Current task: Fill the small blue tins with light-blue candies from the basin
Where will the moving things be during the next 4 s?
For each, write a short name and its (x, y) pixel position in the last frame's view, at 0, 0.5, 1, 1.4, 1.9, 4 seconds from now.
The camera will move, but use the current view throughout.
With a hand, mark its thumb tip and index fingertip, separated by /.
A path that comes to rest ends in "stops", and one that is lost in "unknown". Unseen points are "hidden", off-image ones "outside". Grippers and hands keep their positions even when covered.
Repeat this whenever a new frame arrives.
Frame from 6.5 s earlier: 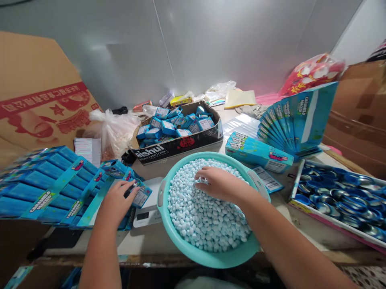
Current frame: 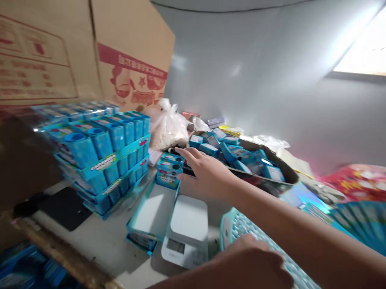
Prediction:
right hand: (183, 176)/(179, 151) outside/(303, 281) outside/(315, 277) outside/(302, 246) outside/(300, 240) (300, 228)/(293, 218)

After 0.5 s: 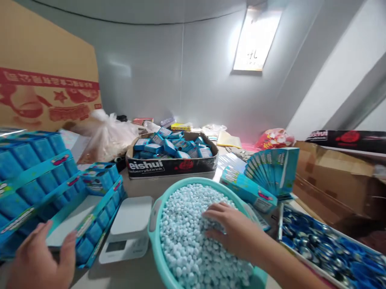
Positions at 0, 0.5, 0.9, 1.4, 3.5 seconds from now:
right hand: (206, 230)/(200, 220) (207, 245)/(201, 213) (204, 240)/(205, 197) (206, 233)/(206, 194) (193, 186)/(192, 181)

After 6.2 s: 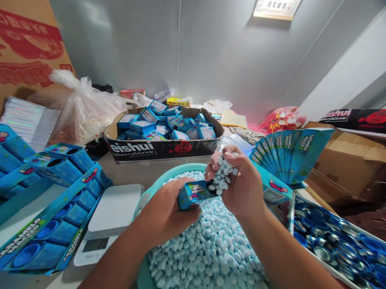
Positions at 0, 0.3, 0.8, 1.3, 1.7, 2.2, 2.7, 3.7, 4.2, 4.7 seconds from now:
small blue candy tin: (198, 193) (198, 193) (198, 193) (196, 192) (195, 190) (197, 190) (197, 190) (195, 188) (195, 185) (196, 184)
handful of light-blue candies: (223, 173) (222, 176) (219, 180) (218, 182) (214, 181) (214, 180) hidden hidden hidden hidden
left hand: (194, 208)/(202, 194) (195, 208)/(201, 196) (196, 208)/(202, 194) (196, 208)/(202, 189) (198, 207)/(197, 196) (197, 205)/(196, 193) (196, 204)/(197, 191) (196, 201)/(191, 196) (200, 198)/(193, 189) (196, 193)/(193, 175)
right hand: (225, 155)/(229, 159) (224, 154)/(229, 166) (225, 146)/(217, 172) (222, 149)/(209, 175) (222, 143)/(208, 170) (236, 147)/(202, 175) (227, 163)/(194, 153) (219, 194)/(212, 190) (207, 182)/(204, 188) unknown

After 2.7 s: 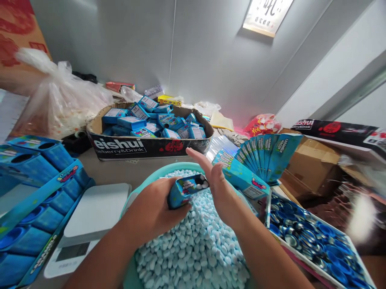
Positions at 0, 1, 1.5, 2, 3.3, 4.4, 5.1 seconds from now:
small blue candy tin: (188, 189) (186, 187) (186, 183) (187, 182) (198, 192) (193, 193) (192, 192)
handful of light-blue candies: hidden hidden hidden hidden (228, 168) (220, 169) (217, 169)
left hand: (187, 202)/(188, 190) (187, 199)/(182, 195) (191, 196)/(183, 187) (187, 192)/(184, 173) (197, 211)/(206, 179) (194, 206)/(199, 186) (192, 208)/(199, 188)
right hand: (219, 161)/(187, 151) (208, 192)/(201, 188) (197, 180)/(194, 186) unknown

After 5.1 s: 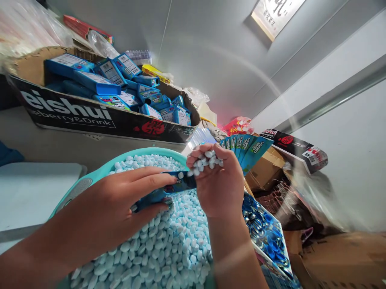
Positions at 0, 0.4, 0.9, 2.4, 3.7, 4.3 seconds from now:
small blue candy tin: (167, 185) (168, 188) (171, 187) (163, 184) (164, 182) (161, 180)
handful of light-blue candies: (204, 162) (199, 165) (200, 171) hidden hidden hidden
left hand: (164, 205)/(176, 182) (163, 202)/(176, 183) (161, 201)/(175, 180) (160, 196)/(168, 176) (160, 192)/(164, 169) (158, 188)/(158, 165)
right hand: (215, 145)/(206, 150) (215, 146)/(208, 152) (209, 145)/(182, 162) (193, 163)/(182, 137) (193, 159)/(183, 146) (151, 267)/(166, 201)

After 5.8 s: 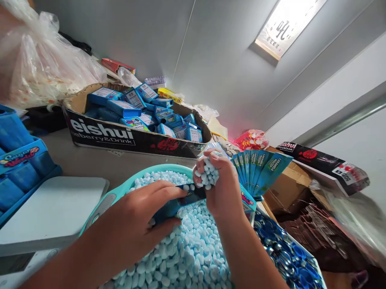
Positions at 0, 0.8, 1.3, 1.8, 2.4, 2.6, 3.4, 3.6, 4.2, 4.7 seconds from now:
small blue candy tin: (178, 202) (179, 200) (176, 203) (175, 205) (169, 207) (169, 209) (173, 206) stops
handful of light-blue candies: (208, 173) (206, 178) (205, 180) (200, 187) (190, 196) (195, 198) (190, 197) (190, 198) (194, 194) hidden
left hand: (175, 215)/(188, 194) (176, 212)/(186, 180) (175, 213)/(186, 193) (173, 212)/(183, 197) (173, 214)/(179, 192) (173, 214)/(180, 193) (174, 211)/(187, 191) (174, 212)/(190, 190) (173, 212)/(185, 193) (173, 213)/(179, 188)
right hand: (209, 154)/(207, 156) (216, 159)/(206, 162) (216, 161)/(203, 164) (209, 165)/(194, 177) (211, 187)/(194, 208) (225, 185)/(210, 180) (186, 183)/(186, 192) (187, 190)/(190, 202) (198, 185)/(185, 192) (176, 202)/(192, 210)

